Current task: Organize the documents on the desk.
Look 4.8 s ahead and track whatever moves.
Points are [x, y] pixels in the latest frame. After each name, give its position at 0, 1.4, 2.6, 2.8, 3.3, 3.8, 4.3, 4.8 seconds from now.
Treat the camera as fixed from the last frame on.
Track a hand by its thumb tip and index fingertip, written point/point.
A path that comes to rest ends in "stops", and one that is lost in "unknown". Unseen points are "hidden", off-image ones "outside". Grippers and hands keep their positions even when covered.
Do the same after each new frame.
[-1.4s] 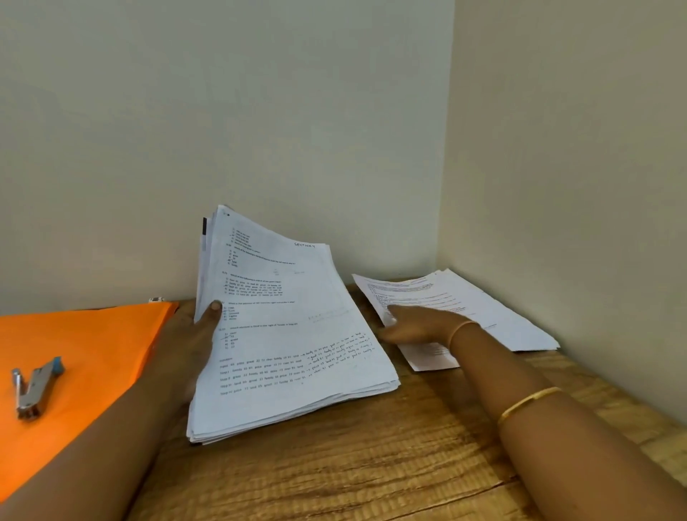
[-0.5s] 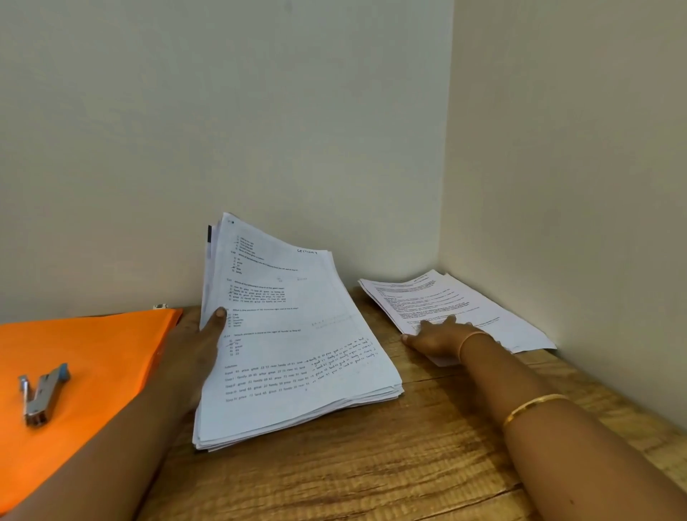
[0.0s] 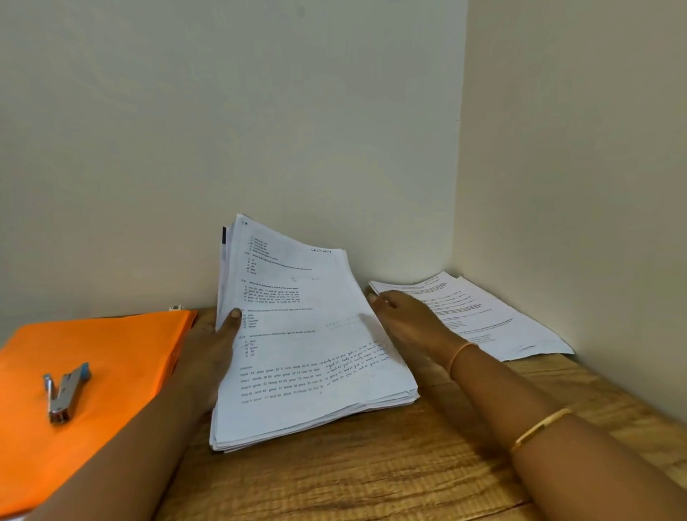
thick stack of papers: [306, 344] [305, 343] [304, 342] [302, 343] [303, 341] [301, 330] [283, 343] [209, 311]
question sheet with handwritten lines at the bottom: [309, 339] [461, 338] [466, 315] stops
dark-banded sheet numbered 2748: hidden [309, 331] [308, 329] [307, 330] [307, 329] [303, 319] [299, 300] [322, 341]
dark-banded sheet numbered 2754: hidden hidden hidden hidden hidden hidden [219, 334] [217, 305]
left hand: [238, 306]/[242, 305] [238, 304]/[241, 301] [237, 303]/[241, 301] [236, 305]/[242, 302] [235, 304]/[241, 299] [229, 297]/[232, 290] [224, 299]/[224, 296] [159, 292]/[157, 290]
right hand: [371, 293]/[372, 307] [488, 307]/[488, 307] [422, 328]/[450, 312] [426, 335]/[451, 328] [417, 335]/[451, 328] [370, 294]/[376, 305] [369, 312]/[363, 321] [382, 338]/[388, 328]

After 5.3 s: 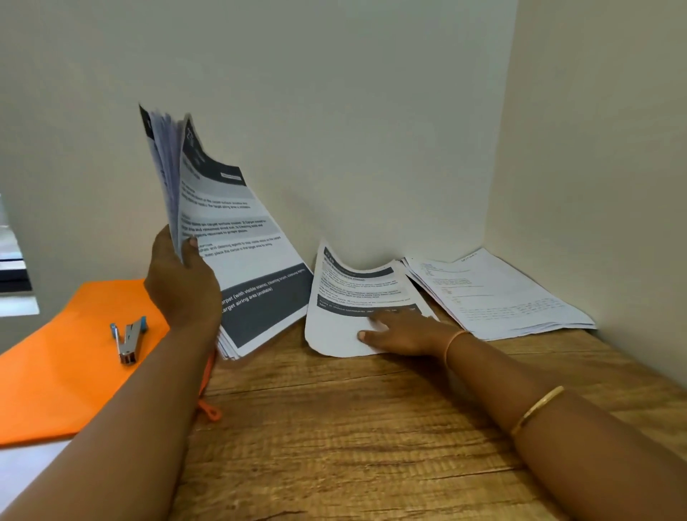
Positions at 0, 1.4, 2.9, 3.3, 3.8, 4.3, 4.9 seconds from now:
thick stack of papers: [231, 247] [226, 254] [260, 274] [261, 274] [261, 284] [257, 261] [256, 237]
dark-banded sheet numbered 2748: [363, 303] [350, 333] stops
dark-banded sheet numbered 2754: [238, 247] [221, 248] [293, 213] [296, 214] [303, 207] [372, 281] [361, 308]
dark-banded sheet numbered 3638: hidden hidden [211, 230] [215, 230] [230, 246] [263, 261] [262, 235]
left hand: [181, 237]/[174, 232] [151, 244]/[150, 238] [247, 277]/[245, 270] [232, 267]/[236, 264] [233, 279]/[233, 273] [202, 276]/[202, 270] [202, 272]/[199, 264]
right hand: [355, 332]/[367, 308] [335, 250]/[318, 269] [363, 262]/[354, 257] [365, 262]/[356, 257] [367, 262]/[356, 260] [417, 290]/[419, 297] [417, 299]/[430, 278]

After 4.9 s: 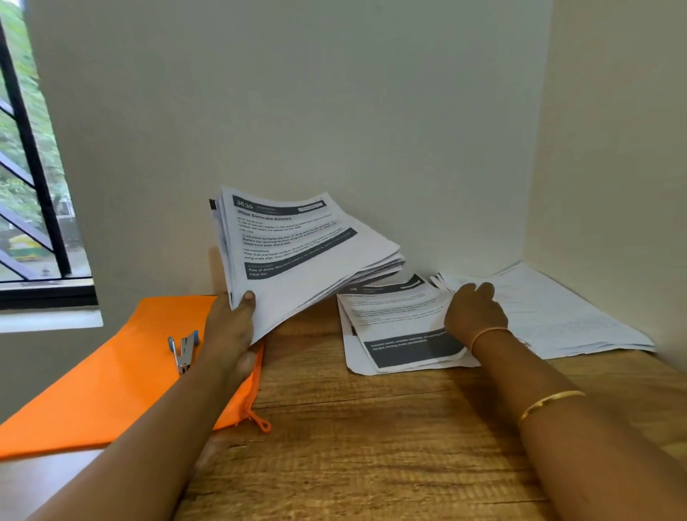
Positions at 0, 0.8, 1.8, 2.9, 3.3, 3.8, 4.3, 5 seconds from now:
thick stack of papers: [298, 256] [322, 269] [296, 266] [320, 273] [332, 280] [325, 280] [295, 267] [276, 250]
dark-banded sheet numbered 2754: [399, 324] [388, 346] [388, 346] hidden hidden hidden hidden hidden
dark-banded sheet numbered 3638: [304, 254] [328, 268] [430, 317] [400, 349] [400, 349] [400, 349] [400, 349] hidden
sheet with two thin dark bands: hidden hidden [303, 267] [326, 271] [337, 277] [349, 271] [420, 304] [405, 321]
printed sheet with a small grid: hidden hidden hidden hidden hidden hidden [306, 267] [283, 247]
left hand: [251, 290]/[247, 282] [268, 291]/[266, 281] [245, 287]/[238, 279] [265, 290]/[259, 282] [276, 289]/[272, 283] [270, 293]/[264, 286] [248, 286]/[243, 276] [237, 288]/[228, 280]
right hand: [456, 316]/[469, 294] [379, 285]/[383, 294] [454, 310]/[462, 306] [417, 257]/[409, 284] [391, 292]/[396, 295] [419, 291]/[417, 308] [480, 295]/[476, 301] [451, 323]/[454, 314]

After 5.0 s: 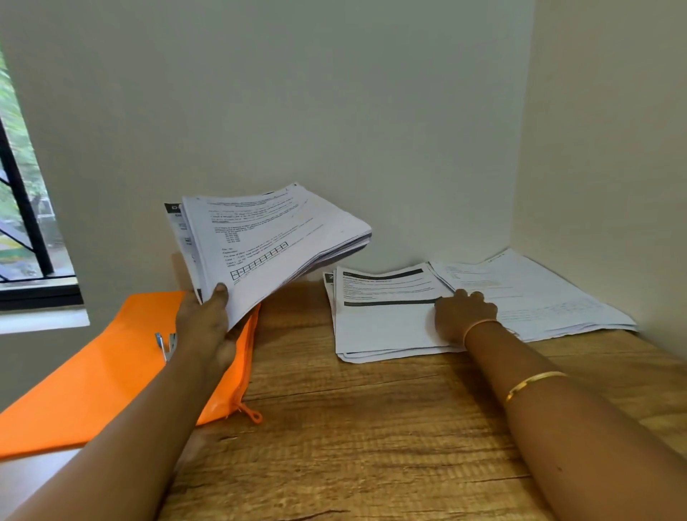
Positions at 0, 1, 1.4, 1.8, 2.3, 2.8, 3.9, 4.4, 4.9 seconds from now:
thick stack of papers: [263, 242] [298, 260] [303, 260] [306, 260] [319, 269] [319, 271] [300, 272] [308, 263] [300, 260]
sheet with two thin dark bands: [395, 309] [383, 318] [382, 319] [385, 318] [386, 345] stops
printed sheet with a small grid: [270, 238] [304, 260] [307, 260] [311, 260] [322, 268] [334, 265] [410, 275] [553, 356] [565, 383]
left hand: [224, 281]/[214, 273] [243, 285]/[236, 275] [246, 286]/[240, 275] [247, 286]/[241, 276] [257, 282]/[255, 276] [258, 283]/[254, 275] [255, 285]/[252, 280] [249, 283]/[247, 278] [245, 283]/[239, 279]
right hand: [441, 310]/[443, 301] [401, 316]/[435, 300] [398, 326]/[429, 311] [408, 319]/[432, 306] [373, 291]/[376, 299] [389, 287]/[389, 289] [470, 281]/[472, 302] [594, 322]/[634, 354] [583, 340]/[615, 338]

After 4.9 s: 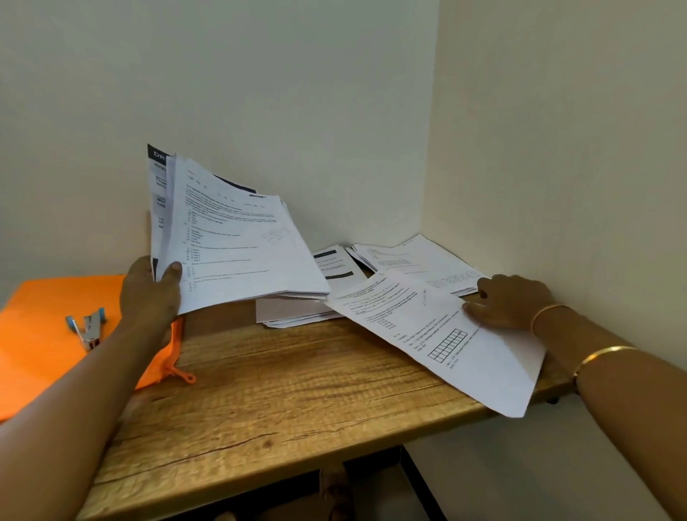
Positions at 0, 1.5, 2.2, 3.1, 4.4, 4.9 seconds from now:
thick stack of papers: [231, 238] [216, 213] [215, 222] [194, 215] [252, 224] [252, 232]
printed sheet with a small grid: [451, 333] [428, 311] stops
multiple-choice question sheet: [239, 238] [226, 212] [249, 211] [358, 238] [411, 329] [411, 329]
question sheet with scribbled notes: hidden hidden hidden [204, 212] [258, 223] [278, 224]
left hand: [173, 259]/[165, 256] [160, 243]/[154, 235] [172, 245]/[157, 234] [164, 248]/[156, 235] [194, 250]/[188, 240] [196, 249]/[189, 241]
right hand: [464, 299]/[484, 297] [317, 231]/[314, 240] [315, 227]/[314, 230] [424, 227]/[431, 239] [323, 232]/[328, 249] [352, 245]/[353, 250]

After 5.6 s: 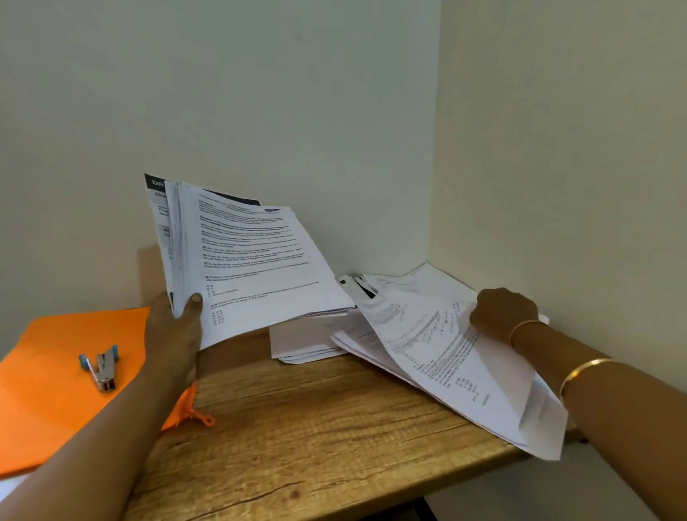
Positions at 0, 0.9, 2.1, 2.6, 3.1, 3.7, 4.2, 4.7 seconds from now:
thick stack of papers: [249, 263] [269, 263] [254, 263] [260, 265] [266, 268] [270, 270] [209, 266] [166, 260]
question sheet with scribbled notes: [445, 349] [433, 370] hidden hidden hidden hidden hidden hidden
densely printed text sheet: [260, 263] [275, 261] [426, 326] [459, 364] [431, 367] stops
dark-banded sheet numbered 3782: hidden hidden [262, 263] [267, 265] [273, 267] [289, 266] [315, 269] [347, 298]
left hand: [195, 292]/[188, 281] [209, 290]/[204, 280] [204, 289]/[197, 280] [203, 291]/[197, 280] [208, 290]/[201, 281] [215, 288]/[207, 279] [179, 290]/[172, 280] [131, 296]/[115, 291]
right hand: [479, 310]/[481, 311] [362, 268]/[361, 291] [472, 295]/[473, 296] [489, 323]/[491, 323] [384, 272]/[388, 294] [343, 276]/[345, 285] [374, 282]/[371, 291] [396, 321]/[387, 331]

